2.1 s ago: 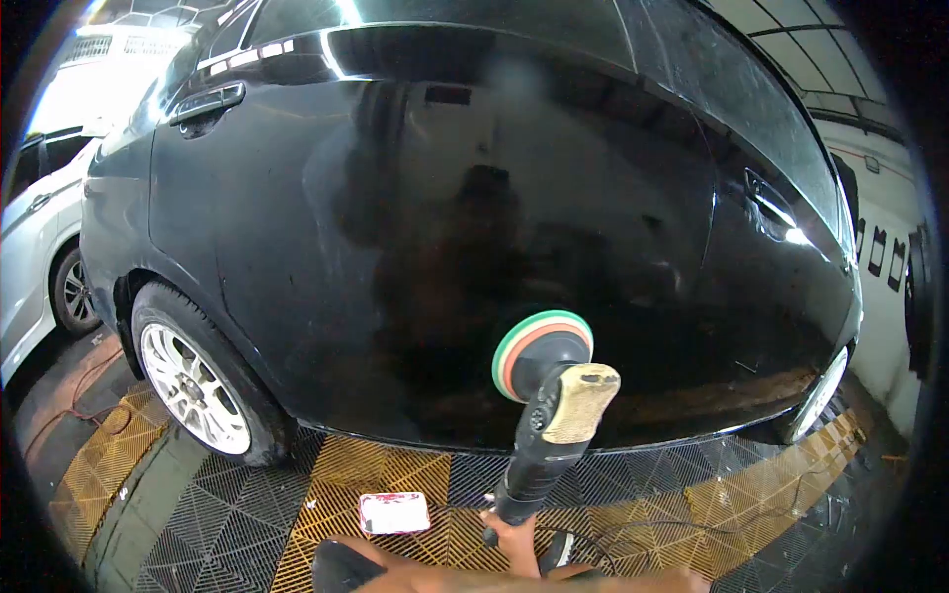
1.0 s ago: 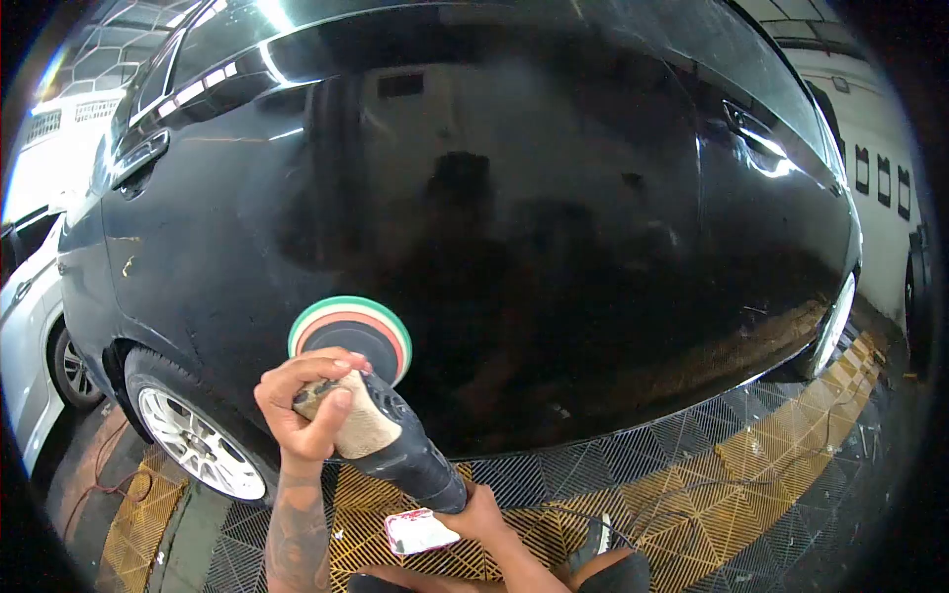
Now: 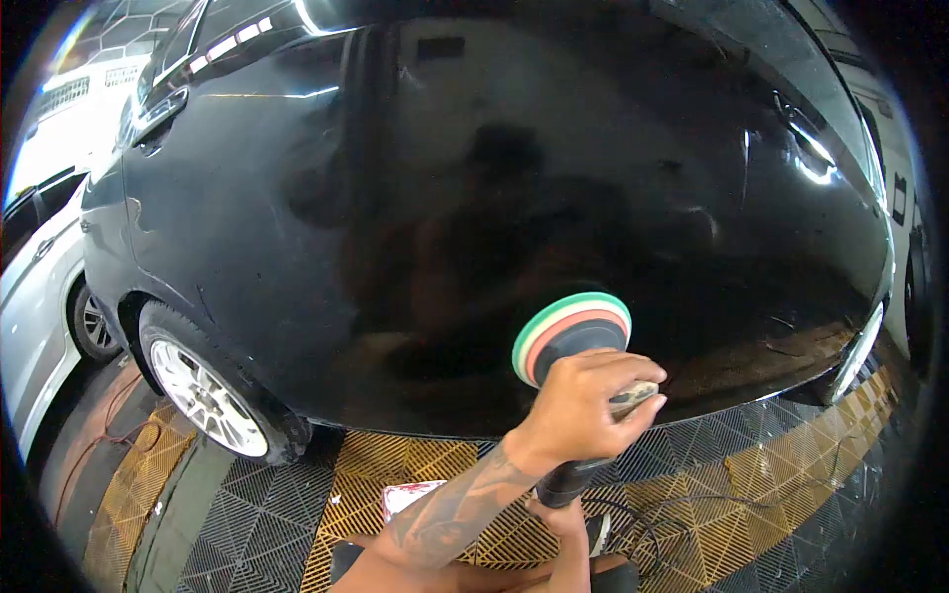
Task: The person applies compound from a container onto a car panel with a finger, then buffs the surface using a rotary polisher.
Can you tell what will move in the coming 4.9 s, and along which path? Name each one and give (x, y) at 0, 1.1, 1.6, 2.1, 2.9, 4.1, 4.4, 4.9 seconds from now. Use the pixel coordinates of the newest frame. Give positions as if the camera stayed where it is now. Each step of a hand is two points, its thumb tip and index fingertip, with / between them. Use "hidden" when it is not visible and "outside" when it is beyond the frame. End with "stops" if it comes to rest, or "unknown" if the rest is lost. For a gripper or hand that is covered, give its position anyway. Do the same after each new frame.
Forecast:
rotary polisher with green pad: (578, 408) (572, 456) (501, 476) (459, 483) (552, 482) (633, 478) (600, 484) (537, 481)
left hand: (654, 402)/(654, 377) (573, 457)/(567, 440) (474, 471)/(469, 460) (416, 478)/(411, 464) (522, 482)/(519, 475) (627, 476)/(624, 468) (588, 482)/(585, 477) (540, 492)/(530, 471)
right hand: (527, 502)/(538, 487) (607, 514)/(609, 497) (570, 514)/(573, 503) (549, 510)/(547, 494) (612, 507)/(611, 494) (675, 504)/(672, 489) (652, 506)/(651, 491) (594, 511)/(592, 497)

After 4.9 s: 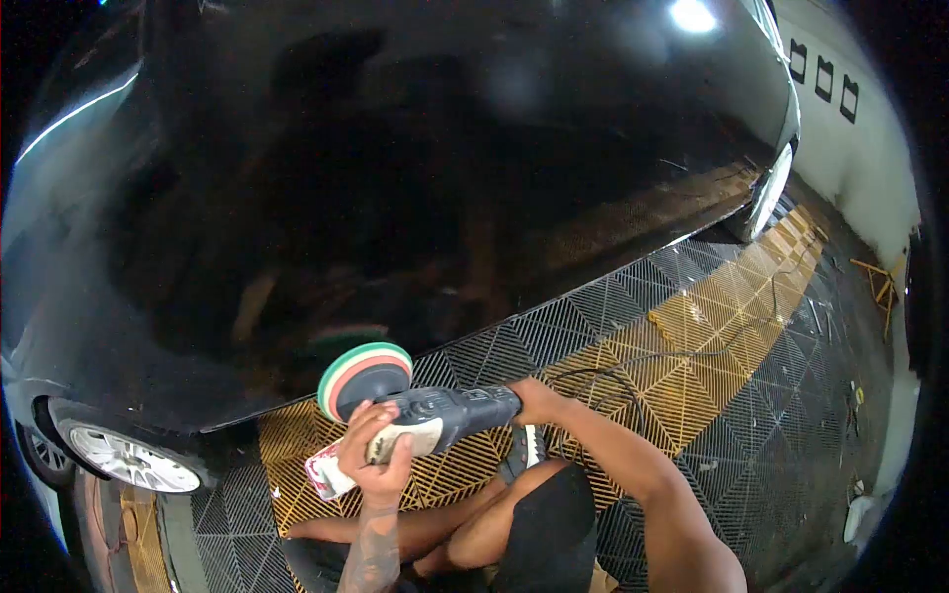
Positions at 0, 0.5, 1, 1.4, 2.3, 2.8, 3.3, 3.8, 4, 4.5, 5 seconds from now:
rotary polisher with green pad: (423, 412) (546, 376) (549, 380) (551, 379) (513, 395) (507, 397) (521, 390) (533, 384) (554, 377) (461, 407) (542, 373)
left hand: (410, 436)/(387, 416) (540, 384)/(533, 370) (541, 385)/(534, 370) (540, 384)/(531, 370) (493, 408)/(484, 395) (490, 409)/(479, 397) (503, 403)/(493, 389) (515, 391)/(505, 377) (536, 381)/(526, 365) (448, 422)/(433, 407) (542, 380)/(535, 364)
right hand: (513, 417)/(504, 401) (607, 391)/(601, 376) (612, 395)/(604, 378) (617, 394)/(611, 378) (588, 397)/(577, 383) (584, 402)/(573, 385) (598, 394)/(589, 381) (609, 398)/(597, 380) (625, 396)/(618, 381) (556, 403)/(545, 389) (600, 394)/(594, 380)

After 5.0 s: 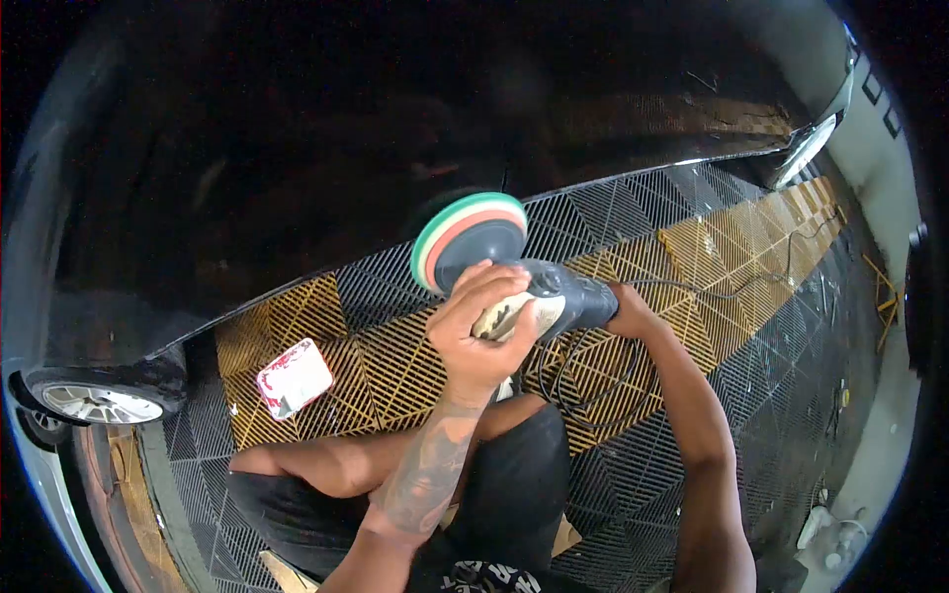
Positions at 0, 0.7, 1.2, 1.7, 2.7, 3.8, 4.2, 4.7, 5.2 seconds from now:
rotary polisher with green pad: (526, 288) (495, 294) (491, 289) (488, 278) (485, 216) (440, 133) (223, 195) (93, 345) (106, 327)
left hand: (524, 308)/(516, 285) (508, 317)/(501, 295) (521, 311)/(514, 289) (550, 291)/(551, 264) (604, 228)/(621, 183) outside unknown
right hand: (595, 320)/(590, 301) (561, 317)/(557, 298) (553, 323)/(549, 299) (535, 327)/(532, 304) (487, 320)/(481, 288) (430, 331)/(436, 292) (342, 359)/(350, 317) (244, 379)/(246, 357) (272, 388)/(282, 356)

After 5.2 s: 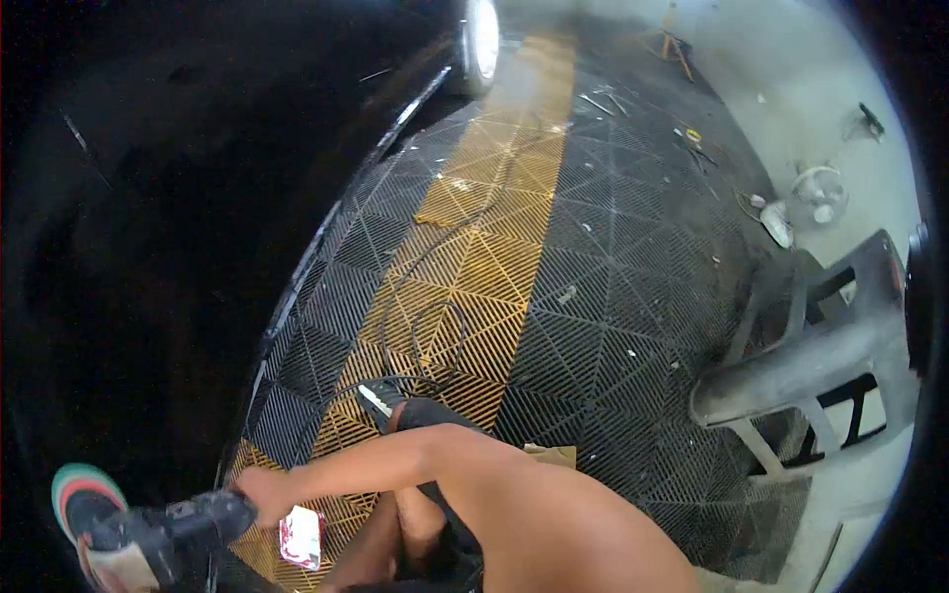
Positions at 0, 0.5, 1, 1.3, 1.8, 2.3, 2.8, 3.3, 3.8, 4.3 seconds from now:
rotary polisher with green pad: (145, 540) (181, 390) (191, 459) (209, 532) (255, 437) (249, 484) (245, 539) (245, 578) (253, 561) (245, 584)
right hand: (256, 527)/(248, 506) (293, 450)/(285, 427) (298, 475)/(287, 459) (290, 493)/(283, 475) (351, 398)/(343, 387) (330, 428)/(322, 419) (308, 470)/(296, 458) (285, 506)/(263, 495) (297, 491)/(273, 477) (275, 515)/(259, 506)

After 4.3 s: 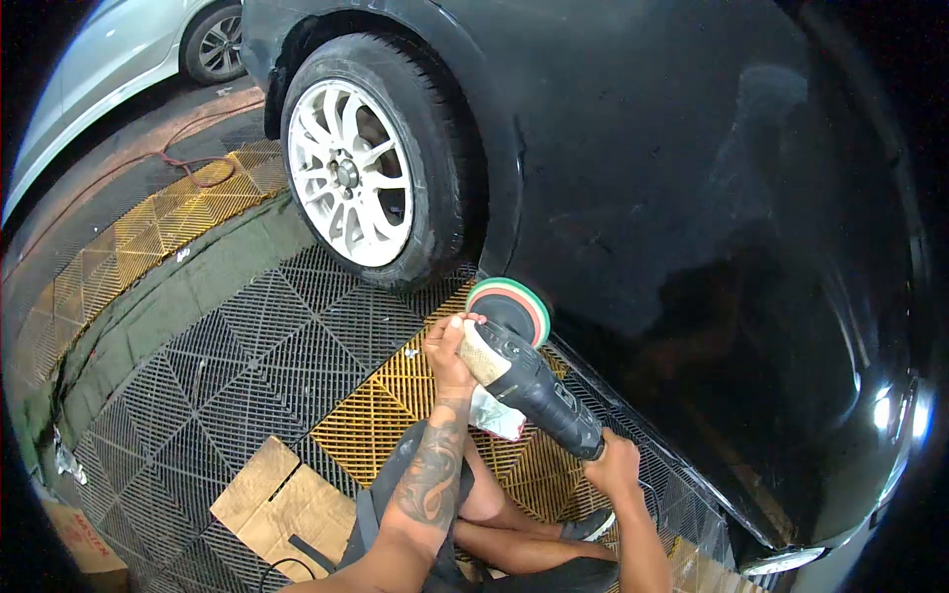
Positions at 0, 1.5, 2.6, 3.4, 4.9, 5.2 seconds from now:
rotary polisher with green pad: (523, 374) (601, 400) (630, 401) (503, 284) (527, 340) (611, 402)
left hand: (456, 320)/(465, 317) (610, 380)/(611, 370) (681, 414)/(686, 396) (492, 203)/(499, 200) (553, 324)/(548, 304) (665, 430)/(673, 416)
right hand: (591, 456)/(599, 439) (592, 477)/(603, 461) (567, 460)/(581, 451) (509, 395)/(524, 377) (527, 425)/(536, 412) (545, 452)/(557, 441)

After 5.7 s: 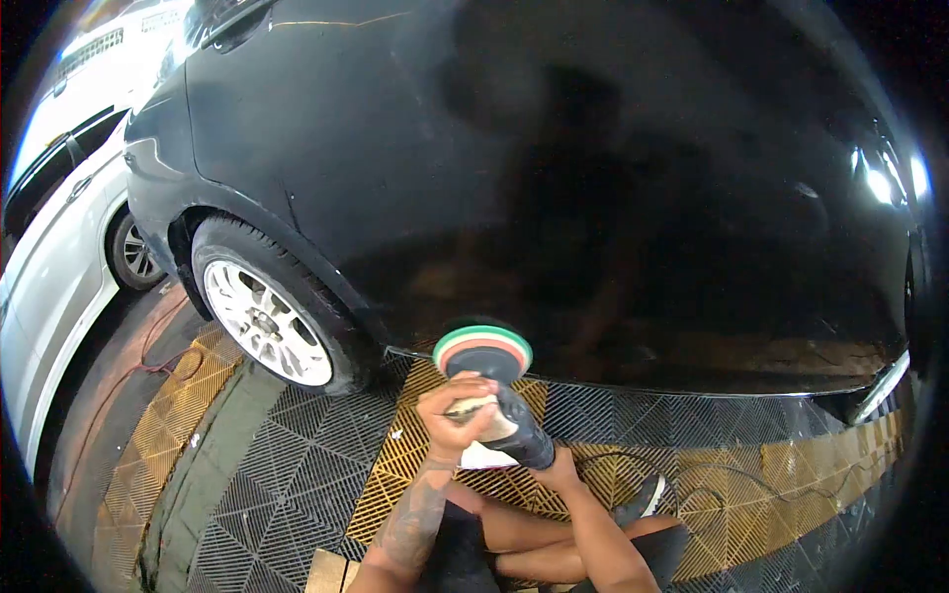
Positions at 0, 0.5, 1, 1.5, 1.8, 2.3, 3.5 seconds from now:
rotary polisher with green pad: (500, 408) (394, 386) (386, 332) (601, 317) (446, 288) (354, 321) (646, 299)
left hand: (491, 405)/(485, 392) (341, 371)/(339, 358) (321, 285)/(322, 265) (670, 274)/(665, 245) (397, 200)/(406, 185) (269, 270)/(279, 252) (730, 238)/(726, 213)
right hand: (527, 462)/(532, 447) (469, 442)/(478, 424) (463, 432)/(474, 411) (551, 442)/(566, 426) (493, 419)/(509, 405) (456, 415)/(469, 396) (582, 431)/(600, 417)

